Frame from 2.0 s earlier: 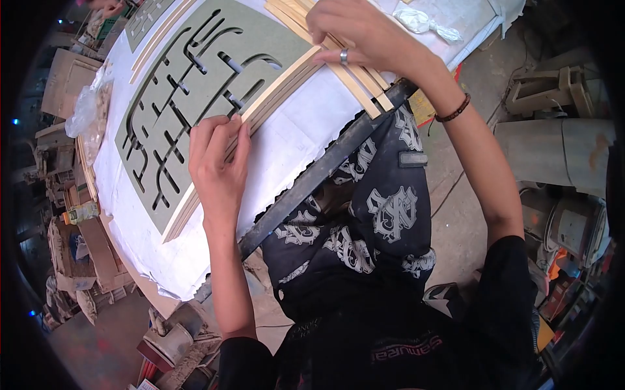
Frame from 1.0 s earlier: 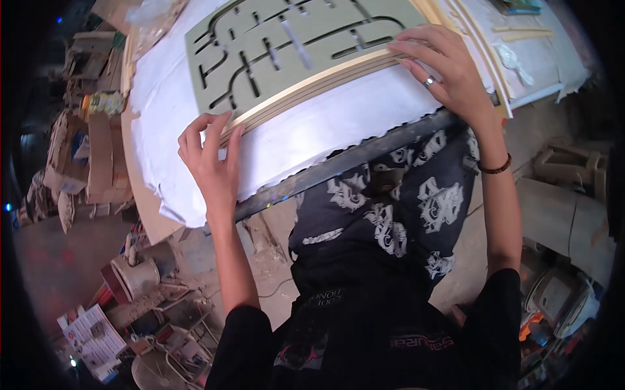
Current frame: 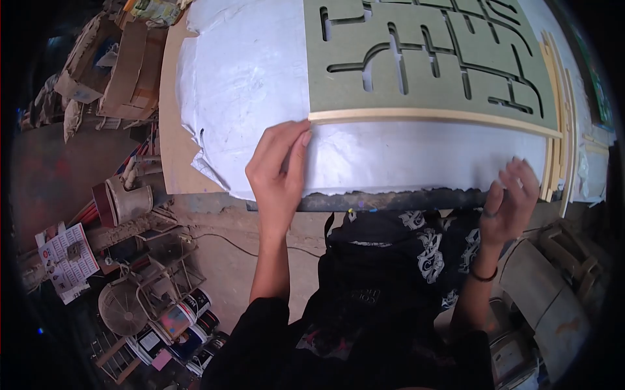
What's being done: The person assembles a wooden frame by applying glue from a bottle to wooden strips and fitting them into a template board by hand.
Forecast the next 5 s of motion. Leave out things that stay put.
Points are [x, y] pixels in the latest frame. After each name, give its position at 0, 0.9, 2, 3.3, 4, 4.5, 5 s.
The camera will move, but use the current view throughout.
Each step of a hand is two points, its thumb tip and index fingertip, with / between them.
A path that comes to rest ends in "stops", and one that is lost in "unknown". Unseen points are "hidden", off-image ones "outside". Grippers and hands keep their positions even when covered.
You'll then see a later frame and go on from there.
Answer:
long wooden strip: [447, 115] [422, 194] stops
left hand: [303, 136]/[302, 124] [267, 158]/[269, 164] [275, 152]/[288, 173] [307, 130]/[290, 128] [319, 129]/[293, 127] [318, 129]/[294, 129] [311, 125]/[297, 131]
right hand: [498, 181]/[504, 170] [490, 195]/[486, 201] [491, 183]/[487, 190] [310, 87]/[319, 60] [310, 100]/[319, 68] [325, 101]/[335, 73] [350, 101]/[356, 72]

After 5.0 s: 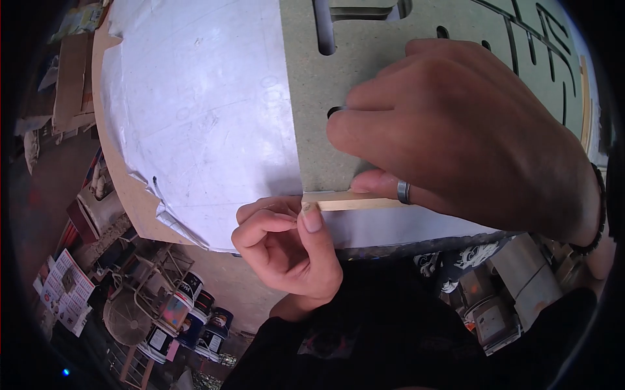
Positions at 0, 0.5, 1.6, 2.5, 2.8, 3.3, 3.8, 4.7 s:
left hand: [304, 208]/[285, 220] [304, 207]/[281, 221] [425, 273]/[416, 259] [471, 233]/[471, 194] [468, 229]/[467, 191] [458, 229]/[461, 191] [450, 230]/[458, 191] [447, 232]/[454, 192]
right hand: [365, 181]/[384, 145] [409, 192]/[431, 146] [493, 189]/[505, 153] [523, 178]/[541, 159] [540, 176]/[555, 158] [560, 175]/[573, 161] [570, 172]/[581, 162] [586, 179]/[595, 173]

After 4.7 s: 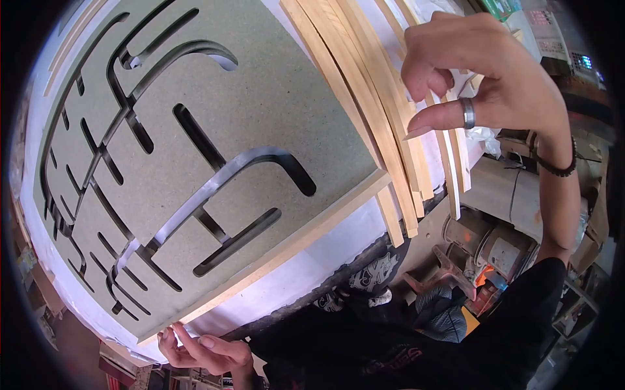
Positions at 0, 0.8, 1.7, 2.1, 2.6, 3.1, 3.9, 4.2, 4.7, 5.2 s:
wooden strip with white glued edge: [437, 122] [437, 122] [437, 122] [437, 122] [437, 122] [437, 122] [437, 122] [437, 122] [437, 122] [452, 117]
left hand: [198, 340]/[168, 324] [209, 354]/[185, 342] [189, 374]/[175, 357] [183, 375]/[179, 355] [187, 363]/[180, 355] [200, 361]/[193, 359] [276, 349]/[289, 356] [357, 337]/[380, 343] [345, 325]/[364, 324] [313, 323]/[329, 320]
right hand: [417, 134]/[435, 99] [550, 161]/[549, 155] [466, 164]/[458, 152] [482, 169]/[474, 160] [475, 154]/[465, 133] [464, 156]/[459, 149] [466, 229]/[453, 226] [452, 231]/[446, 227] [437, 233]/[450, 225] [445, 212]/[455, 202]

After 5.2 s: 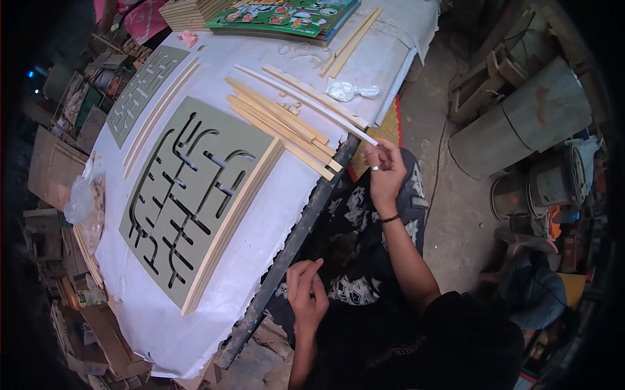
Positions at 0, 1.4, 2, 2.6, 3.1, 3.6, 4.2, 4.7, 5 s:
wooden strip with white glued edge: [311, 99] [235, 128] [238, 187] [218, 212] [228, 210] [234, 200] [126, 147] [127, 135] [132, 139]
left hand: [314, 274]/[319, 261] [139, 324]/[123, 312] [137, 339]/[123, 320] [119, 327]/[113, 311] [122, 310]/[118, 302] [126, 313]/[125, 302] [82, 284]/[86, 280] [90, 237]/[91, 236] [93, 233]/[93, 232]
right hand: [368, 149]/[374, 139] [429, 125]/[409, 110] [403, 134]/[386, 120] [400, 130]/[383, 117] [390, 129]/[389, 113] [384, 133]/[383, 113] [210, 59]/[214, 25] [173, 76]/[169, 57] [177, 76]/[170, 64]

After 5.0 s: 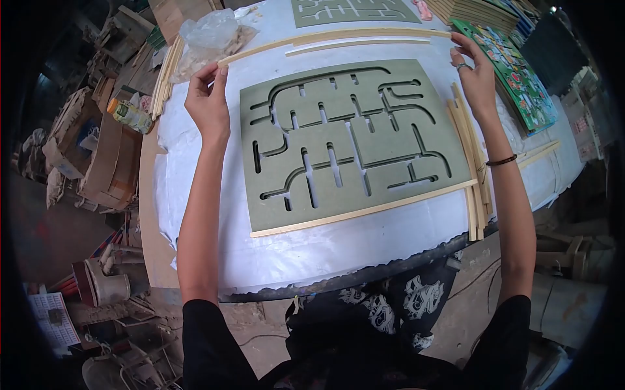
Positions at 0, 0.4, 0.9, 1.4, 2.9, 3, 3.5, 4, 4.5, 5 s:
wooden strip with white glued edge: [337, 35] [329, 43] [327, 49] [331, 58] [329, 63] [329, 64] [323, 63] [323, 64] [324, 66] [330, 62]
left hand: [223, 68]/[220, 66] [227, 77]/[222, 74] [230, 81]/[226, 76] [233, 85]/[234, 77] [226, 100]/[231, 85] [226, 100]/[231, 85] [226, 106]/[235, 88] stops
right hand: [453, 52]/[453, 35] [446, 52]/[442, 37] [432, 56]/[427, 42] [437, 70]/[424, 50] [426, 69]/[417, 56] stops

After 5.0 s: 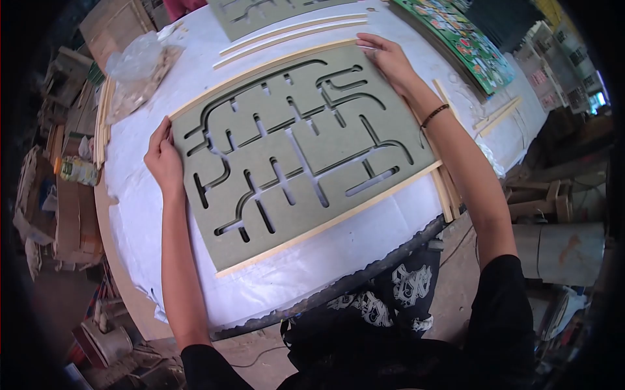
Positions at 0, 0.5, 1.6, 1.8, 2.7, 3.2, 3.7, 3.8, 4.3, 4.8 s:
wooden strip with white glued edge: [259, 66] [260, 66] [243, 75] [238, 78] [237, 76] [238, 76] [238, 76] [239, 76] [243, 74] [247, 73]
left hand: [162, 139]/[167, 118] [163, 140]/[167, 119] [164, 119]/[170, 119] stops
right hand: [368, 51]/[356, 39] [367, 50]/[355, 40] [294, 25]/[287, 21] [209, 70]/[208, 69] [189, 98]/[195, 99] [189, 101]/[198, 101] [188, 100]/[199, 100] [189, 101]/[199, 100] [187, 103]/[199, 100] [193, 102]/[201, 101]

